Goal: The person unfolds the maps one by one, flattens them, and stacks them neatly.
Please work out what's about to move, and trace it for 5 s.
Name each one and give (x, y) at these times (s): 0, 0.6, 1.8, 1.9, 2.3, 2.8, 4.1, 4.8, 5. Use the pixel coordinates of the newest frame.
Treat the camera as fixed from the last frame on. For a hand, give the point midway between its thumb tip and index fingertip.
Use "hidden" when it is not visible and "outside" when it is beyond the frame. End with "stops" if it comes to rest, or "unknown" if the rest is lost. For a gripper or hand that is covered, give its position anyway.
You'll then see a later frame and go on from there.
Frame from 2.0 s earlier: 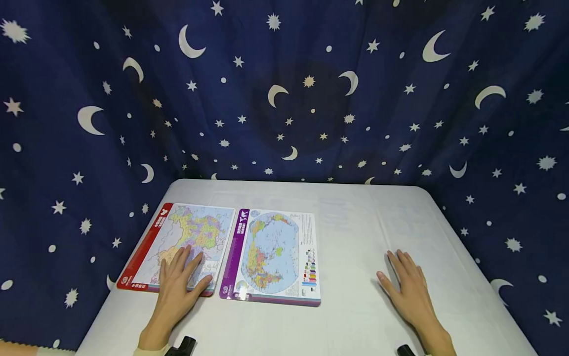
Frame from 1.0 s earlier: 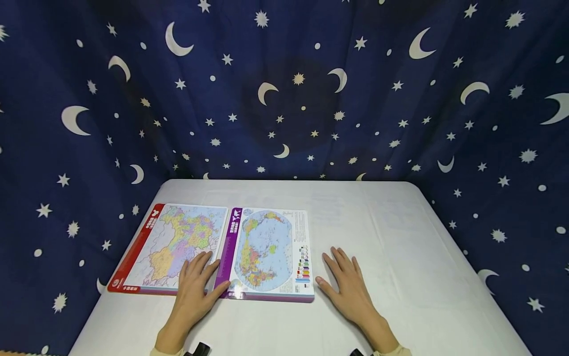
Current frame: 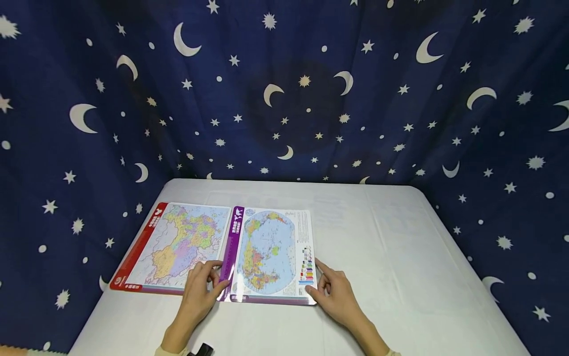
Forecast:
purple-edged folding world map: (269, 252) (270, 251) (281, 247) (282, 246) (285, 245) (290, 245) (312, 246) (322, 246) (326, 246)
right hand: (320, 275) (321, 273) (346, 267) (346, 267) (351, 267) (363, 268) (399, 270) (425, 274) (434, 276)

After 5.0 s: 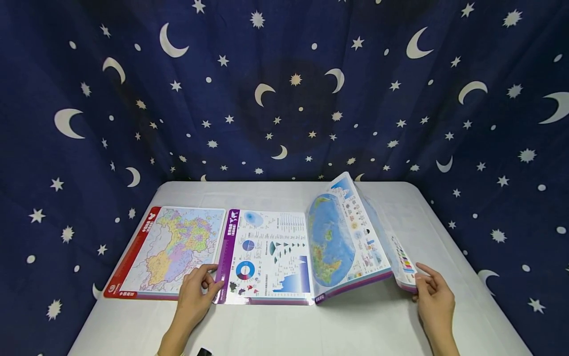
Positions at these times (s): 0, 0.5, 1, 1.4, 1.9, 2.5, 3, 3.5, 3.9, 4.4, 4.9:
purple-edged folding world map: (322, 245) (328, 245) (334, 246) (339, 248) (342, 250) (345, 252) stops
right hand: (429, 272) (445, 274) (463, 277) (474, 279) (485, 279) (497, 281) (501, 283) (497, 284) (467, 276) (412, 269) (384, 269)

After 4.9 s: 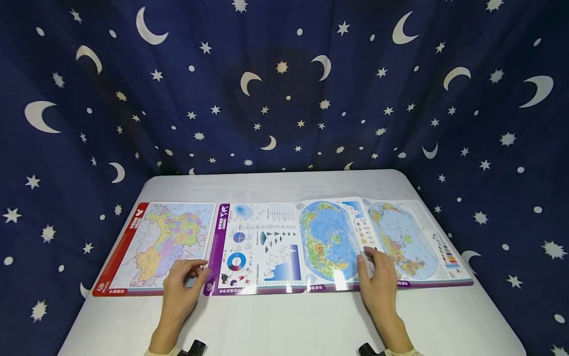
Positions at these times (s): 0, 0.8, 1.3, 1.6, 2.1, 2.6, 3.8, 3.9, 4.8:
left hand: (214, 269) (192, 266) (158, 264) (135, 266) (119, 270) (118, 274) stops
right hand: (373, 255) (330, 258) (295, 264) (274, 261) (240, 255) (219, 271) (213, 278) (213, 276) (214, 268)

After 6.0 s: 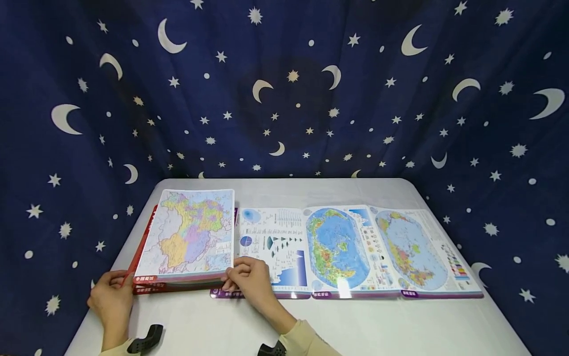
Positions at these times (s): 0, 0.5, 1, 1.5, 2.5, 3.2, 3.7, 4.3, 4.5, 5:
red-edged folding China map: (184, 235) (191, 233) (199, 233) (208, 233) (233, 233) (244, 233) (251, 234) (257, 233) (260, 234) (263, 236)
right hand: (236, 270) (249, 266) (263, 261) (276, 260) (316, 258) (347, 254) (366, 254) (383, 254) (389, 254) (400, 254)

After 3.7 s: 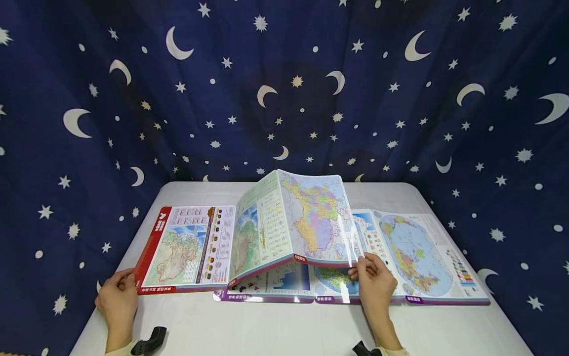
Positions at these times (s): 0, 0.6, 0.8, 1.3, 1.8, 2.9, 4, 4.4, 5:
red-edged folding China map: (254, 236) (260, 236) (263, 237) (266, 239) (272, 241) (287, 245) (318, 246) (326, 248) (339, 251)
left hand: (136, 275) (137, 276) (136, 276) (142, 275) (144, 274) (164, 275) (192, 275) (201, 275) (213, 276)
right hand: (369, 258) (386, 258) (393, 258) (404, 258) (409, 258) (431, 265) (469, 277) (480, 282) (494, 286)

